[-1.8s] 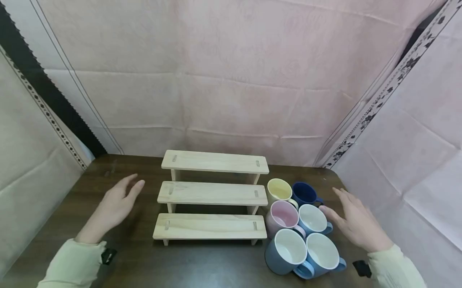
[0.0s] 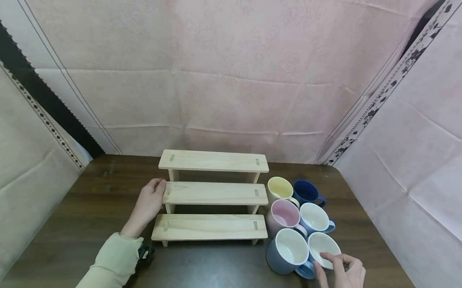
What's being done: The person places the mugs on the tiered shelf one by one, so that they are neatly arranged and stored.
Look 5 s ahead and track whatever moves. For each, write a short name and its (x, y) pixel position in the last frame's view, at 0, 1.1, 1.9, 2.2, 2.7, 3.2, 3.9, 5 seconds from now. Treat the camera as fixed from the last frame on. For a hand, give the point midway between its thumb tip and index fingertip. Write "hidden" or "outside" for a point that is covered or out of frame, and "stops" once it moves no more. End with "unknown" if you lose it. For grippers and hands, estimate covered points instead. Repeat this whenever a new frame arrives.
right hand: (318, 260) (302, 268) (298, 268) (298, 269) (293, 269) (293, 269) (292, 273) unknown

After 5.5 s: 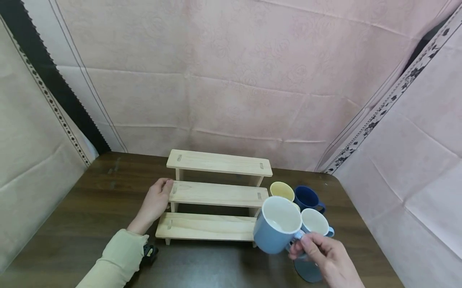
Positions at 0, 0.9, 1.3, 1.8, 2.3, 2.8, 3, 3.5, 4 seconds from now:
light blue mug: (277, 225) (237, 162) (224, 149) (216, 146) (211, 147) stops
right hand: (294, 242) (250, 171) (234, 155) (225, 151) (221, 150) (220, 152) (220, 152) (231, 155) (258, 194)

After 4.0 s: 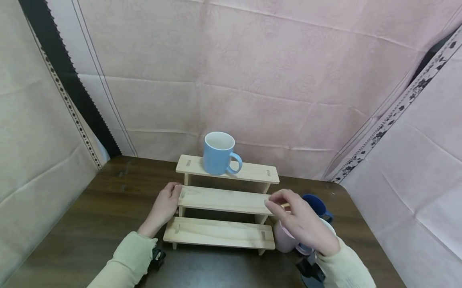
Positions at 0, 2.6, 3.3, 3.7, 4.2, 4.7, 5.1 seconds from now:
light blue mug: (314, 275) hidden hidden hidden (344, 243) (326, 215) (311, 197)

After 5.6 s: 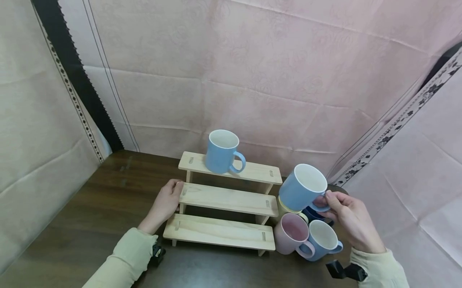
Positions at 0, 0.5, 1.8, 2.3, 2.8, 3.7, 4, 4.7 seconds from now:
light blue mug: (302, 188) (296, 180) (273, 160) (267, 158) (261, 158) stops
right hand: (319, 194) (311, 186) (287, 164) (280, 162) (274, 161) (273, 162) (282, 167) (310, 218)

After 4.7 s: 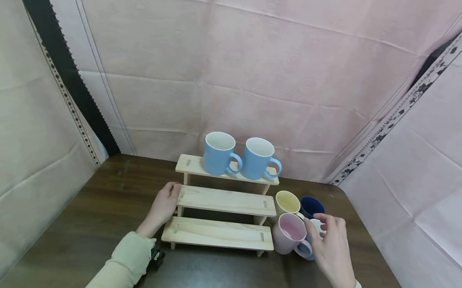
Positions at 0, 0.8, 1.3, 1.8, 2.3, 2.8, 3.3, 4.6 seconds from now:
right hand: (307, 217) (311, 241) (305, 242) (303, 244) (303, 246) (301, 248) stops

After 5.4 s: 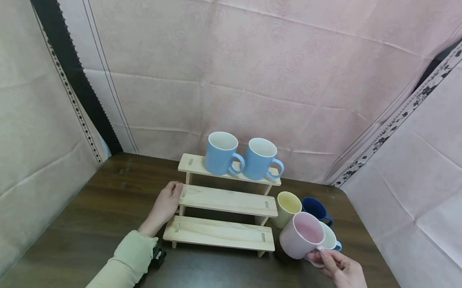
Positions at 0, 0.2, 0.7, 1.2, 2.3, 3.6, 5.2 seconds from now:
pink mug: (302, 235) (305, 233) (292, 225) (266, 210) (223, 190) (218, 190) (217, 190)
right hand: (314, 249) (317, 246) (306, 236) (280, 219) (236, 197) (231, 195) (341, 221)

